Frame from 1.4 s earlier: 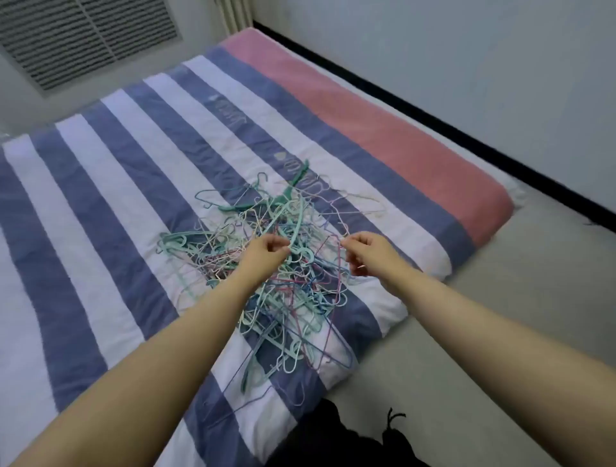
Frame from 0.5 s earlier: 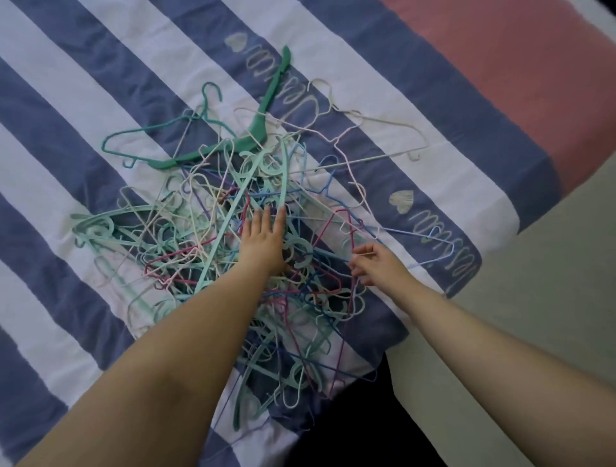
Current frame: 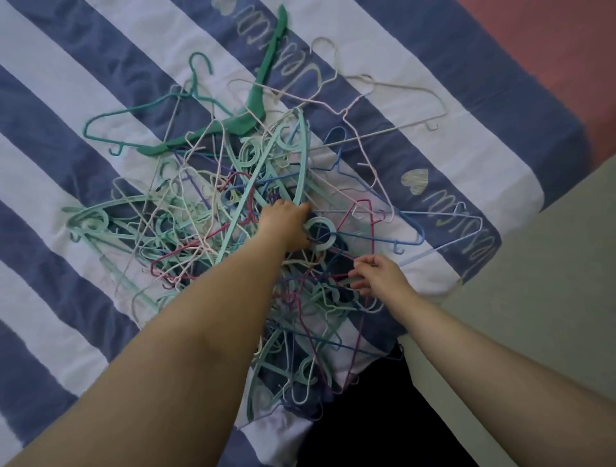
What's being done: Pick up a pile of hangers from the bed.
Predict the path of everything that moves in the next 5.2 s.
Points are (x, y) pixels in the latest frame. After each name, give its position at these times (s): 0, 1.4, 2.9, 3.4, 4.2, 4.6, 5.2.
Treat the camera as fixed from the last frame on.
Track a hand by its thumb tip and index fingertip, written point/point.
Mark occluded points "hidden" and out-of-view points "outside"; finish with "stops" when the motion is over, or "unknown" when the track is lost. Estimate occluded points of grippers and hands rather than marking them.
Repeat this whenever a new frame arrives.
bunch of tangled hangers: (284, 207) outside (244, 305) (285, 330) (245, 359) (178, 402) outside
dark blue wire hanger: (337, 344) hidden hidden (402, 337) (421, 363) (450, 371) outside
pink wire hanger: hidden hidden hidden (316, 351) (302, 455) outside hidden

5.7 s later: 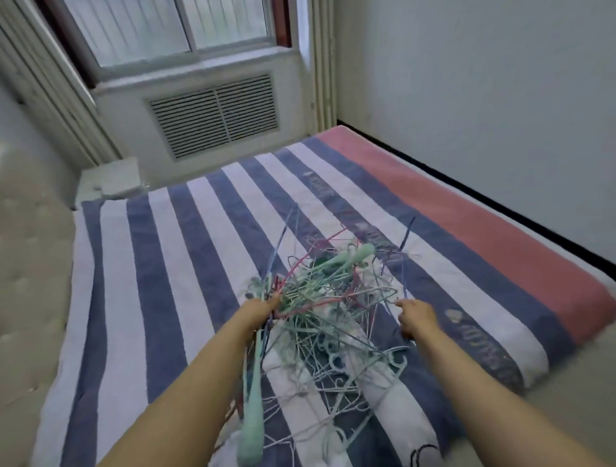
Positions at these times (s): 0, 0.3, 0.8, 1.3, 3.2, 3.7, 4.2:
bunch of tangled hangers: (284, 318) (276, 307) (255, 202) (283, 286) (232, 242) (251, 248) (275, 256)
dark blue wire hanger: (404, 270) (391, 278) (424, 196) (330, 181) hidden hidden (211, 146)
pink wire hanger: (322, 270) (317, 265) (308, 164) (308, 249) hidden hidden (340, 203)
left hand: (279, 294)/(273, 313) (271, 293)/(256, 306) (245, 153)/(240, 170) (274, 252)/(281, 255) unknown
right hand: (399, 304)/(394, 306) (393, 316)/(386, 315) (402, 224)/(396, 237) (341, 233)/(336, 230) (317, 307)/(324, 320) unknown

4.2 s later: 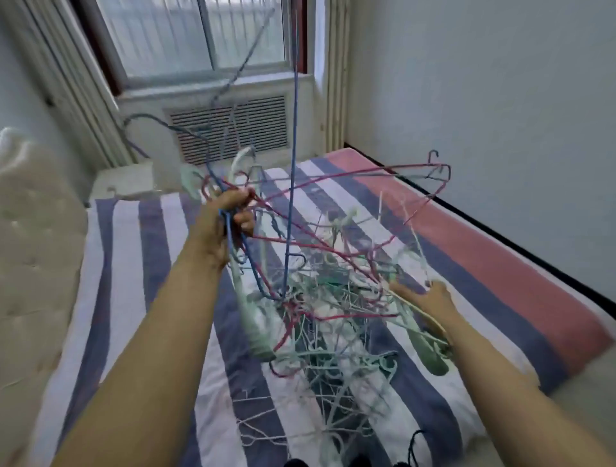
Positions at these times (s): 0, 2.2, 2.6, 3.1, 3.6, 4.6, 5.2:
bunch of tangled hangers: (294, 250) (598, 283) (570, 388) (483, 318) (368, 323) (373, 302) (433, 267)
dark blue wire hanger: (250, 149) outside outside (530, 91) (316, 191) (350, 174) (431, 91)
pink wire hanger: (356, 207) outside outside outside (433, 262) (472, 268) (592, 224)
left hand: (243, 198)/(249, 197) outside (565, 315)/(609, 318) (469, 214)/(484, 215) (305, 224)/(314, 224) (340, 216)/(350, 210) (414, 165)/(409, 168)
right hand: (395, 289)/(415, 290) outside outside (605, 416)/(597, 423) (550, 403)/(556, 428) (488, 375)/(491, 372) outside

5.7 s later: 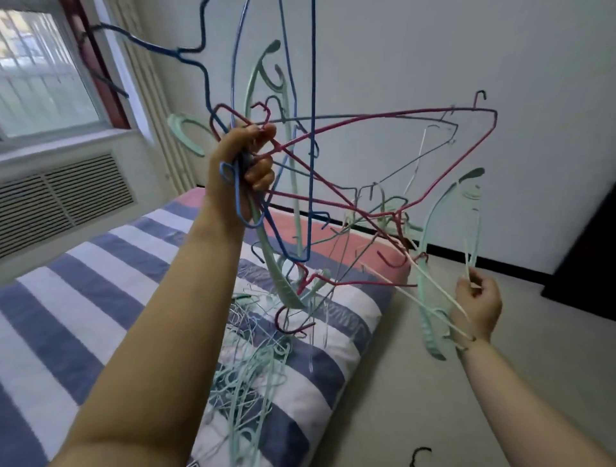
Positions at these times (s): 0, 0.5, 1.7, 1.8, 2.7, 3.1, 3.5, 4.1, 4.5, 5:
bunch of tangled hangers: (308, 197) (326, 262) (519, 404) (537, 418) outside outside outside outside outside outside
dark blue wire hanger: (258, 82) (264, 141) (555, 275) (577, 285) outside outside outside outside outside outside
pink wire hanger: (385, 156) (391, 205) outside outside outside outside outside outside outside outside
left hand: (261, 133)/(260, 138) (271, 198)/(271, 201) unknown
right hand: (463, 277)/(465, 270) (463, 299)/(459, 299) unknown

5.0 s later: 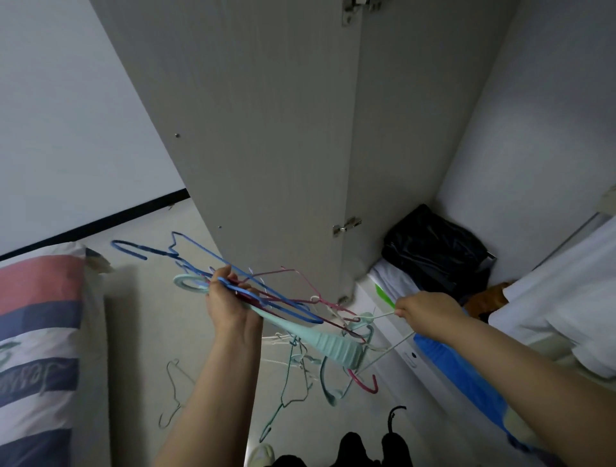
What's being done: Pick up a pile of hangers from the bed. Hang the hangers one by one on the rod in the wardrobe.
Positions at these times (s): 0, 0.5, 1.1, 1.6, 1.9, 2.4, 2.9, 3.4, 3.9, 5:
bunch of tangled hangers: (284, 323) (294, 326) (328, 342) (340, 345) (355, 339) (390, 338) (372, 306) (325, 263) (346, 228) (360, 224)
dark blue wire hanger: (231, 274) (245, 279) (280, 283) (310, 250) (353, 281) (411, 310) (514, 265) (476, 195) (504, 157) (562, 86)
pink wire hanger: (294, 291) (297, 284) hidden hidden hidden (414, 291) (401, 278) (354, 245) (390, 215) (402, 225)
left hand: (235, 269)/(226, 282) (246, 273)/(240, 283) (287, 265)/(291, 276) (319, 265)/(315, 276) (354, 288)/(342, 288) (401, 293)/(386, 293) (399, 249)/(383, 255) (356, 212)/(348, 207) (374, 170)/(370, 167) (380, 170)/(378, 168)
right hand: (403, 306)/(399, 308) (410, 304)/(412, 312) (331, 323)/(330, 309) (367, 313)/(374, 278) (387, 294)/(384, 280) (382, 239)/(375, 237) (477, 195)/(473, 196) (515, 177)/(519, 186) (556, 123)/(541, 143) outside/(603, 76)

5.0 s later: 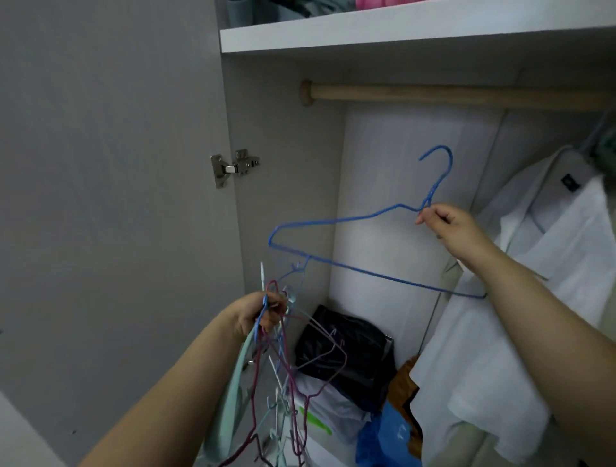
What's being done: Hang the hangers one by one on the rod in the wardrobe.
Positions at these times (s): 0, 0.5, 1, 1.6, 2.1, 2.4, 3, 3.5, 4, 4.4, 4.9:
bunch of tangled hangers: (274, 371) (295, 330) (295, 331) (257, 372) (242, 390) (239, 396) (234, 375) (238, 368) (229, 378) (249, 388) (267, 399)
dark blue wire hanger: (399, 241) (438, 158) (505, 185) (534, 209) stops
pink wire hanger: (316, 358) (332, 328) (334, 311) (322, 354) (336, 362) (349, 355) (362, 363) (381, 356) (398, 328) (359, 339) (336, 383)
left hand: (280, 304)/(278, 306) (304, 274)/(300, 278) (299, 264)/(302, 267) (287, 286)/(290, 292) (269, 292)/(283, 303) (265, 300)/(273, 304) (240, 292)/(249, 289) (252, 283)/(252, 288) (247, 291)/(249, 296) (274, 298)/(280, 306) (296, 298)/(290, 310)
right hand: (421, 211)/(415, 223) (462, 127)/(457, 129) (535, 151)/(545, 149) (286, 301)/(294, 283) (275, 299)/(286, 320) (289, 275)/(296, 305) (301, 335)/(316, 346) (323, 383)/(331, 382) (354, 343)/(358, 343) (355, 228)/(357, 264) (313, 267)/(323, 283)

